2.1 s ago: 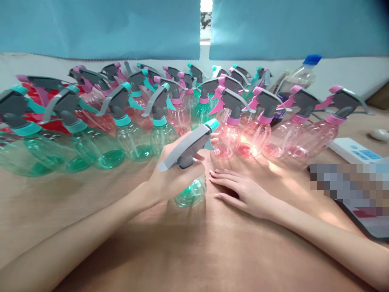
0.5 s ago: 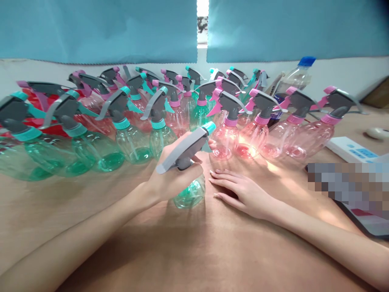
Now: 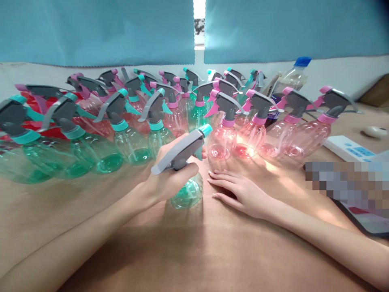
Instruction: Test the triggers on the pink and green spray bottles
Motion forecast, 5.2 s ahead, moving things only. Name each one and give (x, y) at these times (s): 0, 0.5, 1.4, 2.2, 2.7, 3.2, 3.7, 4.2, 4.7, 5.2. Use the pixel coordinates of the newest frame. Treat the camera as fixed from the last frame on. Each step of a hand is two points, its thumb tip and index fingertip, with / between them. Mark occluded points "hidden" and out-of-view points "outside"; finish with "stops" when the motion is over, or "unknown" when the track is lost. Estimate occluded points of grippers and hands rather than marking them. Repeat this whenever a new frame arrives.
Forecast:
green spray bottle: (186, 186) (185, 186) (198, 198) (193, 174) (188, 144) (189, 136) (193, 130) stops
pink spray bottle: (226, 135) (226, 135) (226, 135) (226, 135) (226, 135) (226, 135) (226, 135) (226, 135) (224, 133) (238, 156)
right hand: (216, 197)/(206, 183) (216, 197)/(206, 183) (216, 203)/(208, 183) (194, 185)/(201, 158) (181, 151)/(199, 143) (183, 142)/(201, 135) (197, 147)/(205, 126) (228, 142)/(239, 126) (216, 137)/(227, 123) (227, 165)/(235, 145)

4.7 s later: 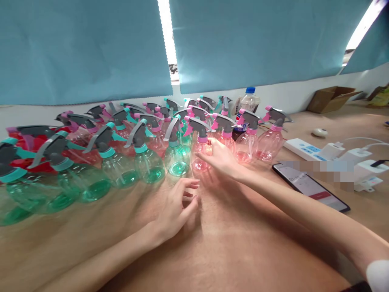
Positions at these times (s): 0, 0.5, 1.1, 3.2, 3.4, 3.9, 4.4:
pink spray bottle: (202, 149) (208, 167) (202, 182) hidden hidden (170, 203) hidden
left hand: (197, 196)/(199, 186) (210, 173)/(198, 151) (207, 173)/(196, 157) unknown
right hand: (196, 153)/(205, 140) (205, 176)/(211, 158) (198, 202)/(204, 168) (212, 215)/(202, 188) stops

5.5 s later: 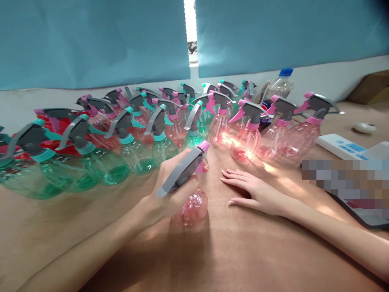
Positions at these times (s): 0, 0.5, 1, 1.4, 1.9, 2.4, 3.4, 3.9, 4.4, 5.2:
left hand: (193, 178)/(200, 177) (194, 178)/(207, 167) (198, 178)/(211, 161) (195, 179)/(212, 161) (195, 179)/(213, 163) (198, 176)/(212, 158) (194, 177)/(196, 174) (195, 179)/(210, 159) (195, 177)/(211, 157) (198, 181)/(211, 161)

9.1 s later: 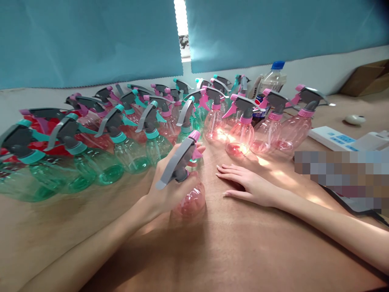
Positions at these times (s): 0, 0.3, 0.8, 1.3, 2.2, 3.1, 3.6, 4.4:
pink spray bottle: (189, 189) (189, 189) (201, 179) (228, 156) (215, 135) (216, 130) stops
pink spray bottle: (243, 131) (243, 131) (243, 131) (243, 131) (243, 131) (243, 131) (241, 132) (237, 165)
right hand: (226, 197)/(215, 175) (226, 197)/(215, 175) (228, 188)/(219, 171) (227, 175)/(231, 154) (210, 144)/(216, 126) (246, 131)/(254, 116) (233, 133)/(241, 126) (225, 175)/(238, 157)

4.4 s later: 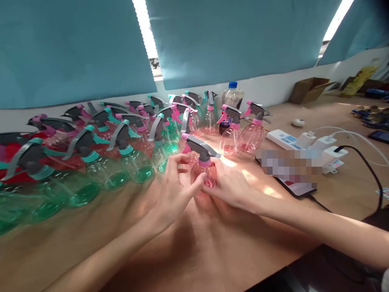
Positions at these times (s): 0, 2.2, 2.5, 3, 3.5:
pink spray bottle: (205, 173) (163, 202) (162, 201) (165, 199) hidden
left hand: (202, 173)/(190, 159) (165, 187)/(172, 182) (169, 185)/(169, 182) (172, 184)/(180, 155) unknown
right hand: (197, 183)/(208, 165) (201, 200)/(194, 180) stops

